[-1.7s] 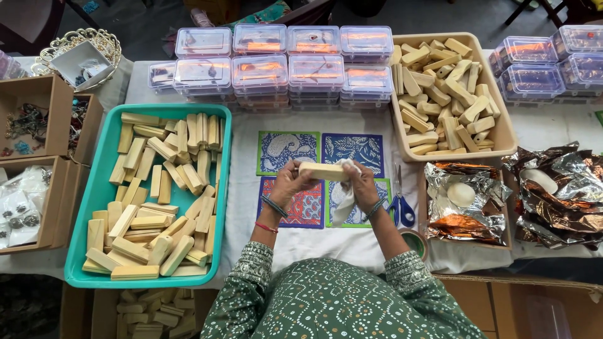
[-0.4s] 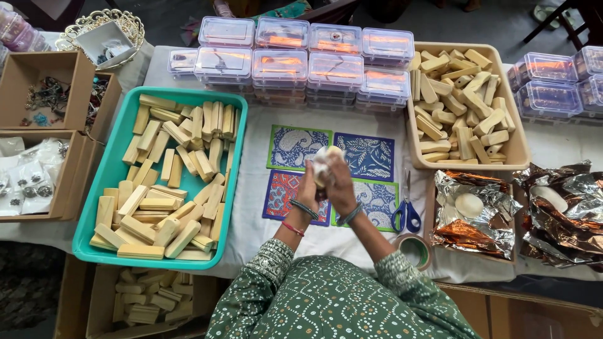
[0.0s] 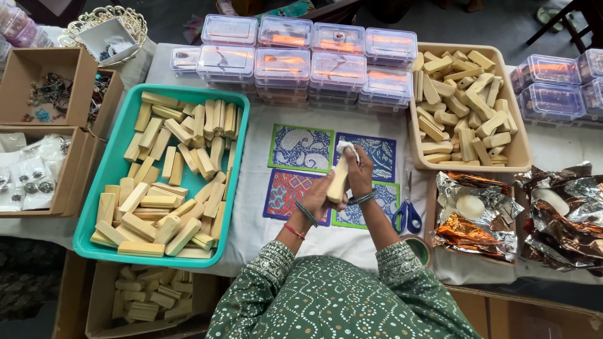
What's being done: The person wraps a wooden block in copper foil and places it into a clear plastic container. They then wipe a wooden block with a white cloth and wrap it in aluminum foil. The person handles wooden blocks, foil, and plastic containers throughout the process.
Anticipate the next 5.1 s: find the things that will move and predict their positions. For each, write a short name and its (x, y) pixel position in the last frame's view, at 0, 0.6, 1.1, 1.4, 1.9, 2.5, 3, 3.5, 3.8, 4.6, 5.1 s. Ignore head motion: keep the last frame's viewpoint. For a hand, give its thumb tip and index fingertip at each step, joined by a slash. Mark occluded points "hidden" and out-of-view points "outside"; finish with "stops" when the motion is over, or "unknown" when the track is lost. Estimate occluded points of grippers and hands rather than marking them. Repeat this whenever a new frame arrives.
pale wooden block: (338, 180) (318, 161) (341, 177) (312, 159) (321, 173) (323, 187) (322, 168) (332, 193) (331, 186) (317, 182) (284, 185)
white cloth: (347, 151) (332, 171) (355, 157) (321, 170) (348, 165) (326, 157) (342, 175) (342, 164) (341, 163) (334, 195) (364, 202)
left hand: (330, 168)/(343, 179) (307, 159)/(322, 162) (332, 172)/(336, 173) (303, 165)/(318, 160) (309, 168)/(324, 166) (315, 173)/(325, 172) (319, 167)/(320, 159) (324, 172)/(336, 189) (324, 172)/(334, 178) (319, 182)/(315, 173) (284, 192)/(276, 178)
right hand: (349, 149)/(345, 149) (331, 180)/(329, 171) (344, 154)/(349, 149) (319, 183)/(323, 164) (368, 163)/(354, 151) (324, 165)/(325, 149) (339, 176)/(343, 171) (332, 166)/(334, 160) (344, 157)/(341, 156) (336, 210)/(331, 195) (359, 206)/(360, 200)

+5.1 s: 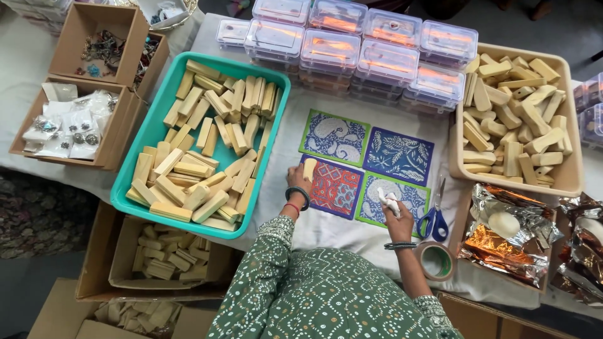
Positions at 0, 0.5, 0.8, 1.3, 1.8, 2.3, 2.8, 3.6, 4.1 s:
pale grooved wooden block: hidden hidden (253, 160) (334, 170) (371, 186) (361, 163) (379, 175) (374, 163) (366, 151)
white cloth: (389, 202) (389, 213) (390, 212) (388, 182) (386, 167) (366, 170) (397, 153) (398, 165) (380, 164)
left hand: (307, 178)/(302, 163) (255, 164)/(245, 155) (255, 176)/(246, 161) (325, 150)/(341, 149) (366, 156)/(387, 159) (356, 153)/(369, 155) (380, 162)/(386, 169) (373, 157)/(379, 164) (369, 154)/(374, 150)
right hand: (384, 205)/(385, 198) (384, 216)/(387, 210) (385, 213)/(386, 210) (400, 182)/(394, 178) (377, 182)/(382, 168) (367, 188)/(369, 172) (391, 160)/(396, 146) (394, 178)/(400, 160) (369, 175)/(380, 160)

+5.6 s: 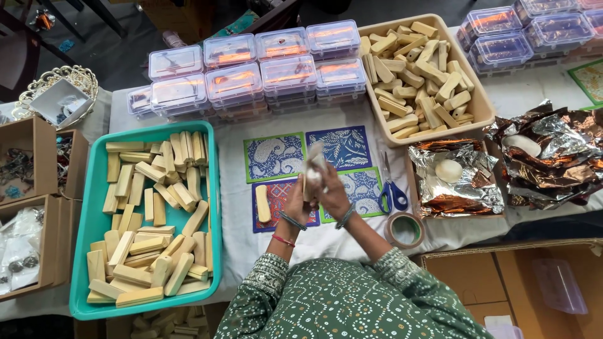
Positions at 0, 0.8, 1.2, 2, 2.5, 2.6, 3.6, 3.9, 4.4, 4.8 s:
pale grooved wooden block: (309, 184) (307, 180) (305, 182) (303, 189) (302, 184) (297, 191) (272, 199) (252, 201) stops
white cloth: (316, 165) (330, 172) (297, 181) (316, 186) (298, 199) (299, 216) (322, 210) (327, 222) (360, 173) (358, 161)
left hand: (299, 174)/(315, 179) (310, 181)/(302, 173) (313, 186)/(304, 171) (298, 180)/(301, 172) (292, 184)/(300, 177) (283, 184)/(296, 179) (275, 203)/(265, 201) (252, 205)/(246, 204) (277, 210)/(262, 198) (309, 225)/(300, 207)
right hand: (312, 182)/(313, 164) (325, 175)/(324, 172) (307, 190)/(306, 177) (309, 190)/(312, 179) (307, 212)/(300, 196) (310, 229)/(302, 218) (316, 213)/(321, 212) (323, 226)/(326, 221) (353, 185)/(360, 172) (354, 186)/(355, 163)

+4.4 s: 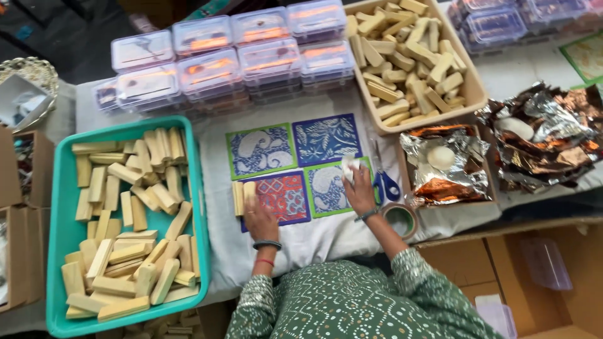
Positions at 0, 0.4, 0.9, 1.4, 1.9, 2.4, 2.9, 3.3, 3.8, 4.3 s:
white cloth: (350, 168) (347, 154) (356, 160) stops
copper and silver foil sheet: (445, 166) (445, 166) (445, 166) (435, 163) (432, 163) (434, 164) (440, 162) (435, 167) (384, 138) (308, 181)
left hand: (265, 207)/(250, 196) (299, 221)/(289, 203) (298, 217)/(289, 202) (297, 216)/(287, 200) (296, 216)/(286, 201) (297, 216)/(287, 200) (301, 217)/(291, 202) (301, 218)/(290, 203) (302, 220)/(295, 202) (271, 206)/(266, 201)
right hand: (343, 178)/(350, 165) (344, 179)/(344, 155) (350, 177)/(355, 160) (440, 177)/(446, 164) (436, 183)/(439, 173) (465, 165)/(464, 160) (456, 170)/(462, 163) (472, 162)/(475, 163) (428, 154)/(429, 152) (343, 188)/(343, 186)

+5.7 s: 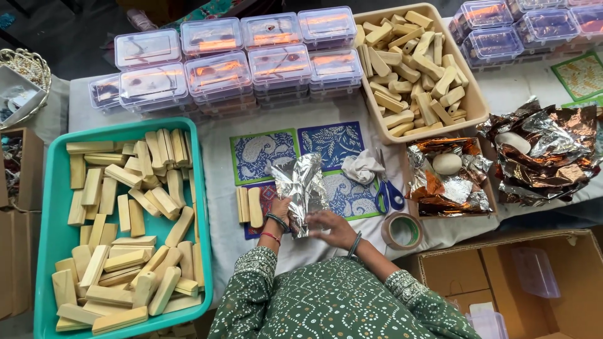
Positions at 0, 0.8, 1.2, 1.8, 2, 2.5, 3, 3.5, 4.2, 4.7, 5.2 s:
pale wooden block: (255, 207) (255, 207) (255, 207) (255, 207) (255, 207) (255, 207) (266, 203) (308, 166) (296, 180) stops
left hand: (293, 195)/(292, 190) (286, 192)/(271, 176) (326, 214)/(315, 187) (326, 218)/(314, 184) (328, 223)/(316, 183) (320, 201)/(313, 180) (325, 211)/(319, 185) (328, 227)/(321, 187) (327, 223)/(324, 200) (321, 223)/(323, 200) (327, 222)/(332, 206)
right hand: (311, 233)/(307, 219) (326, 198)/(333, 181) (327, 199)/(334, 181) (307, 192)/(305, 180) (318, 182)/(316, 171) (271, 209)/(255, 204) (278, 203)/(267, 194) (312, 177)/(314, 165) (307, 185)/(303, 174) stops

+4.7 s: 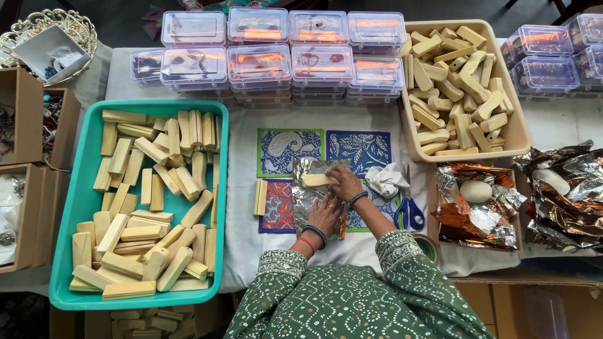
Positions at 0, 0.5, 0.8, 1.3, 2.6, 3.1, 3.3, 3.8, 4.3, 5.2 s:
left hand: (338, 224)/(343, 202) (344, 224)/(351, 209) (344, 225)/(351, 207) (343, 225)/(351, 208) (321, 188)/(318, 177) (321, 187)/(318, 176) (321, 187)/(318, 176) (321, 188)/(318, 177) (319, 188)/(317, 178) (306, 193)/(305, 176)
right hand: (330, 185)/(326, 174) (330, 185)/(325, 173) (326, 169)/(328, 155) (330, 169)/(328, 165) (334, 193)/(329, 186) (342, 173)/(344, 167) (334, 185)/(335, 172) (344, 202)/(335, 196) (341, 186)/(344, 182) (334, 191)/(335, 177)

